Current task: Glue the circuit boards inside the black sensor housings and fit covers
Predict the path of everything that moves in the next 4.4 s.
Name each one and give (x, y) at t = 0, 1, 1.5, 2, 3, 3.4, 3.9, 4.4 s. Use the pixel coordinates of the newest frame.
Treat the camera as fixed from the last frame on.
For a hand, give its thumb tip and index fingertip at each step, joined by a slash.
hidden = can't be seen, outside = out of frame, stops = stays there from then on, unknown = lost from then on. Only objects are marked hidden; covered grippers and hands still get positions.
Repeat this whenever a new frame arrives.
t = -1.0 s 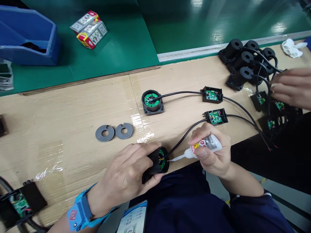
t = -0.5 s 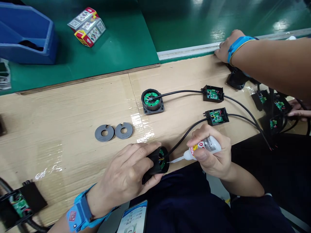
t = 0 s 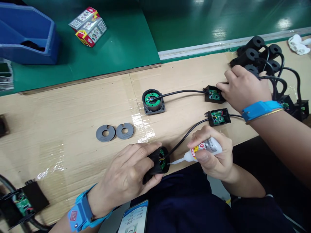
white glue bottle: (204, 150) (205, 150) (218, 139) (195, 135) (204, 124) (211, 90) (200, 100) (197, 102)
black sensor housing with cable and circuit box: (157, 162) (155, 163) (157, 161) (163, 157) stops
black sensor housing with cable and circuit box: (153, 102) (153, 102) (153, 102) (153, 102) (153, 102) (151, 98) (143, 123) (145, 124)
left hand: (162, 169)/(153, 170) (161, 171)/(151, 158) (162, 172)/(151, 154) (165, 168)/(155, 153) (168, 178)/(158, 150) (159, 108)/(146, 91) (150, 130)/(144, 116) (153, 132)/(147, 115)
right hand: (195, 155)/(190, 151) (193, 159)/(191, 150) (225, 135)/(204, 135) (177, 142)/(184, 143) (208, 111)/(195, 123) (222, 55)/(203, 90) (197, 89)/(190, 103) (188, 97)/(186, 107)

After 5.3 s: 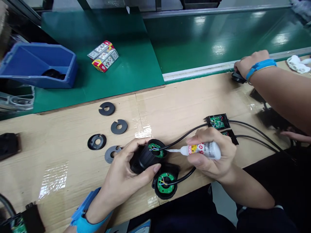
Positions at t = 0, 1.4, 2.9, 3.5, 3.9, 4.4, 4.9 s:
white glue bottle: (202, 150) (196, 132) (202, 97) (145, 64) (145, 68) stops
black sensor housing with cable and circuit box: (149, 155) (163, 153) (164, 143) stops
black notched ring cover: (131, 151) (131, 151) (131, 151) (134, 160) (130, 185) (159, 188) (154, 201)
left hand: (157, 160)/(154, 142) (165, 164)/(161, 141) (112, 156)/(112, 146) (138, 170)/(133, 163) (140, 198)/(132, 189) (173, 187)/(161, 192) (158, 220)/(156, 206)
right hand: (187, 158)/(188, 147) (184, 135)/(187, 137) (197, 97)/(192, 91) (139, 73)/(142, 56) (194, 184)/(192, 176) (190, 174)/(190, 175) (188, 176)/(190, 176)

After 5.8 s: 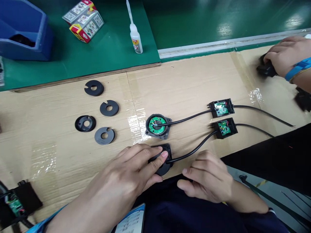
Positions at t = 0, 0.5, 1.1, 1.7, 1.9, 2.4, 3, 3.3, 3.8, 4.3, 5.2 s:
black sensor housing with cable and circuit box: (162, 160) (164, 160) (160, 162) (157, 164) (160, 165) (157, 163) stops
black sensor housing with cable and circuit box: (157, 126) (157, 126) (157, 126) (157, 126) (157, 126) (157, 126) (150, 137) (150, 137) (147, 136) (147, 136) (149, 133)
black notched ring cover: (109, 108) (109, 108) (109, 108) (109, 108) (109, 108) (109, 108) (109, 108) (109, 108) (109, 108) (108, 108) (145, 130)
left hand: (161, 177)/(173, 158) (165, 186)/(170, 156) (161, 154)/(159, 151) (153, 163)/(153, 162) (153, 164)/(160, 166) (157, 139)/(156, 114) (152, 146)/(148, 138) (152, 145)/(150, 139) (115, 125)/(109, 112) (117, 108)/(108, 105) (148, 137)/(160, 132)
right hand: (176, 179)/(182, 174) (168, 166)/(175, 155) (166, 169)/(175, 157) (166, 166)/(174, 156) (165, 165)/(172, 154) (164, 166)/(169, 138) (165, 165)/(174, 129) (166, 165)/(175, 129) (166, 164)/(174, 128) (165, 166)/(175, 128) (166, 165)/(173, 130)

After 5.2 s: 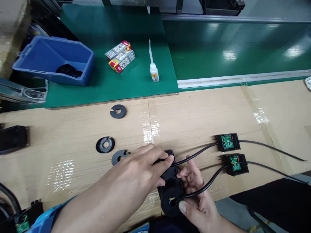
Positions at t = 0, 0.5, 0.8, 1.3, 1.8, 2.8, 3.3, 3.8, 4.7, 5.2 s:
black sensor housing with cable and circuit box: (172, 197) (173, 199) (171, 202) (173, 201) (173, 201) (178, 199) stops
black notched ring cover: (164, 162) (165, 167) (167, 169) (167, 171) (170, 171) (169, 170) (169, 170) (168, 170) stops
left hand: (169, 172)/(179, 165) (167, 181)/(173, 161) (169, 181)/(178, 163) (170, 157)/(178, 143) (168, 168)/(174, 175) (163, 167)/(177, 173) (160, 166)/(176, 172) (157, 165)/(165, 170) (172, 167)/(173, 150) (170, 170)/(172, 158)
right hand: (183, 203)/(190, 162) (180, 217)/(180, 184) (171, 192)/(172, 180) (173, 191)/(174, 177) (184, 196)/(182, 186) (182, 204)/(185, 182) (181, 205)/(189, 185) (185, 200)/(187, 178) (182, 202)/(186, 179) (184, 200)/(188, 182)

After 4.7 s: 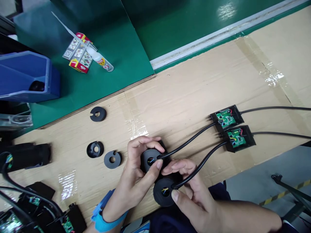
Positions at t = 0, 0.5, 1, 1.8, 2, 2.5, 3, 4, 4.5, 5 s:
black sensor housing with cable and circuit box: (166, 189) (165, 191) (166, 191) (160, 195) (160, 193) (158, 192) (166, 191) (168, 189) (169, 186) (168, 185)
left hand: (159, 159)/(153, 141) (158, 161)/(154, 150) (161, 168)/(160, 165) (152, 169)/(159, 166) (152, 169)/(156, 167) (153, 172)/(159, 166) (156, 180)/(162, 164) (157, 177)/(162, 164) (156, 179)/(161, 165) (154, 169)/(149, 165)
right hand: (175, 191)/(173, 169) (175, 190)/(174, 171) (176, 190)/(174, 171) (176, 191)/(174, 172) (176, 192)/(175, 173) (176, 192)/(174, 173) (174, 193)/(175, 173) (184, 192)/(184, 166) (187, 179)/(187, 164) (187, 178)/(187, 163)

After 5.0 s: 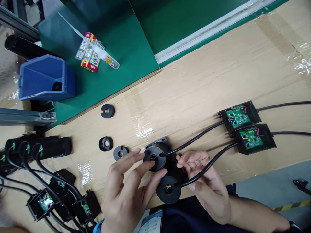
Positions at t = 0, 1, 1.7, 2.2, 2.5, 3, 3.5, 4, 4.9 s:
black sensor housing with cable and circuit box: (171, 184) (169, 185) (168, 189) (162, 136) (180, 86) (172, 90) stops
black sensor housing with cable and circuit box: (157, 154) (155, 153) (156, 160) (156, 112) (185, 59) (174, 63) stops
black notched ring cover: (169, 189) (169, 188) (167, 194) (161, 137) (179, 84) (167, 85) stops
black notched ring cover: (154, 158) (151, 149) (154, 158) (152, 112) (183, 51) (171, 50) stops
black sensor housing with cable and circuit box: (86, 209) (86, 209) (86, 209) (86, 209) (86, 209) (86, 209) (79, 216) (82, 212) (87, 202)
black sensor housing with cable and circuit box: (60, 184) (60, 184) (60, 184) (60, 184) (60, 184) (60, 184) (60, 184) (57, 184) (78, 189)
left hand: (157, 166)/(152, 163) (158, 161)/(149, 151) (186, 203)/(131, 175) (171, 146)/(142, 110) (190, 102)/(185, 64) outside outside/(32, 218) (56, 203)/(55, 194) outside/(56, 200)
right hand: (191, 179)/(191, 164) (185, 213)/(190, 211) (213, 185)/(232, 187) (240, 133)/(251, 109) (259, 124)/(283, 93) outside outside outside outside

